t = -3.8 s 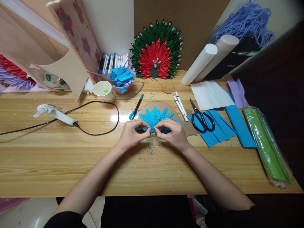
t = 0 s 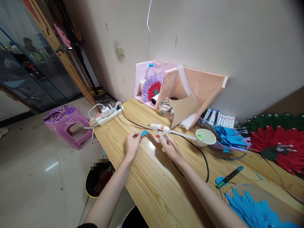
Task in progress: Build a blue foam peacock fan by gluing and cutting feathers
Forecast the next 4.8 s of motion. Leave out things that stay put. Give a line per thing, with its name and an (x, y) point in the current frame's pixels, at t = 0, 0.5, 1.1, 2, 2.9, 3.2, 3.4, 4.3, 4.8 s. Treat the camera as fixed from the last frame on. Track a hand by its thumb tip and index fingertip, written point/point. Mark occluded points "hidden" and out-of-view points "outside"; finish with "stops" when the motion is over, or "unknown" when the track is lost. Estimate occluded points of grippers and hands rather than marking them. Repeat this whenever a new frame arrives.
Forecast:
small blue foam feather: (144, 134) (144, 133) (145, 134) (145, 135) (200, 163) (215, 177) (214, 178) (216, 181) (216, 182)
white hot glue gun: (161, 130) (160, 138) (160, 139) (163, 136) (165, 128) stops
left hand: (142, 132)/(143, 134) (143, 133)/(143, 134) (143, 133)/(143, 134) (143, 133)/(143, 135) (198, 160)/(195, 163) (216, 172)/(210, 175) (214, 174)/(209, 177) (215, 178)/(210, 180) (216, 178)/(210, 180)
right hand: (159, 137)/(156, 138) (159, 146)/(157, 147) (160, 146)/(157, 147) (162, 142)/(159, 144) (215, 174)/(211, 171) (231, 187)/(227, 183) (229, 188)/(224, 184) (225, 189)/(221, 186) (226, 190)/(223, 188)

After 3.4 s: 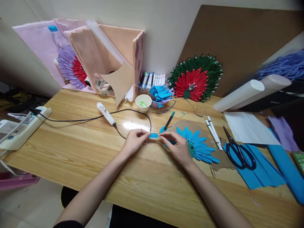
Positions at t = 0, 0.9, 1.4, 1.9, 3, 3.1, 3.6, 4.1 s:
small blue foam feather: (154, 136) (155, 138) (155, 138) (155, 139) (155, 138) (155, 138) (156, 137) (129, 133)
left hand: (152, 133)/(151, 137) (153, 136)/(152, 139) (154, 136)/(153, 139) (155, 137)/(153, 141) (155, 137)/(154, 141) (155, 137)/(153, 141) (152, 137)/(154, 132) (126, 130)/(126, 131)
right hand: (163, 137)/(161, 136) (161, 140)/(159, 138) (162, 139)/(160, 140) (161, 141)/(160, 142) (160, 141)/(159, 142) (160, 141)/(159, 141) (161, 138)/(161, 139) (152, 129)/(149, 131)

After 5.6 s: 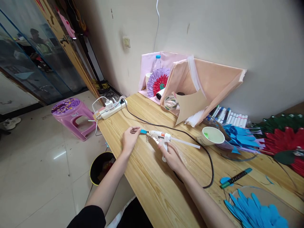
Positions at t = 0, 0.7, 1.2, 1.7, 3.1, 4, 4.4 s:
small blue foam feather: (143, 132) (143, 131) (143, 131) (144, 132) (254, 195) (233, 187) (232, 191)
white hot glue gun: (161, 138) (162, 138) (163, 137) (162, 120) (164, 122) stops
left hand: (141, 129)/(140, 128) (141, 129)/(139, 127) (141, 129)/(139, 128) (142, 132)/(140, 130) (253, 193)/(245, 186) (234, 186)/(227, 181) (231, 187)/(226, 184)
right hand: (160, 144)/(159, 149) (160, 144)/(160, 150) (161, 142)/(159, 145) (160, 123)/(159, 124) outside (252, 201)/(245, 197) (243, 196)/(239, 193)

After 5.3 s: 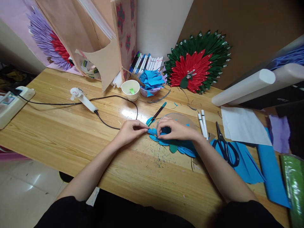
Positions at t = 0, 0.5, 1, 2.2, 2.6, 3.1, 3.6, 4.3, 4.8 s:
small blue foam feather: (152, 132) (153, 133) (147, 127) (152, 131) (153, 132) (153, 133) (154, 132) (155, 131) hidden
left hand: (148, 130)/(150, 130) (150, 131)/(152, 131) (143, 125)/(145, 124) (149, 129)/(151, 129) (150, 130)/(153, 130) (150, 131)/(153, 131) (151, 131)/(153, 129) (153, 132)/(154, 133) (153, 135)/(155, 134)
right hand: (159, 137)/(159, 138) (159, 137)/(160, 138) (156, 130)/(152, 129) (158, 131)/(158, 132) (157, 131)/(158, 132) (158, 131)/(157, 132) (157, 129)/(155, 129) (158, 126)/(157, 127) (184, 118)/(181, 121)

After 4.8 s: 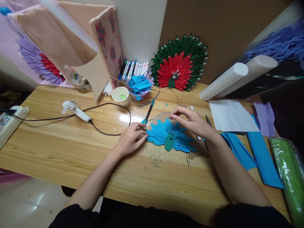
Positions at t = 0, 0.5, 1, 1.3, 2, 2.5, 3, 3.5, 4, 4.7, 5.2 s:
small blue foam feather: (144, 122) (144, 122) (144, 122) (144, 122) (144, 122) (144, 122) (143, 123) (142, 121) (143, 124) (152, 135) (152, 137)
left hand: (146, 137)/(149, 136) (146, 136)/(149, 135) (131, 123)/(130, 126) (128, 121)/(123, 119) (121, 119)/(101, 105) (107, 122)/(109, 122) (139, 121)/(140, 122) (141, 123)/(139, 123) (144, 123)/(143, 124) (153, 133)/(153, 136) (152, 134)/(153, 135)
right hand: (171, 117)/(170, 120) (203, 129)/(199, 131) (193, 141)/(188, 135) (188, 143)/(183, 135) (192, 140)/(186, 138) (171, 130)/(166, 129) (151, 114)/(146, 117) (146, 116)/(147, 117) (148, 113)/(144, 111) (155, 135)/(152, 135) (154, 135)/(154, 135)

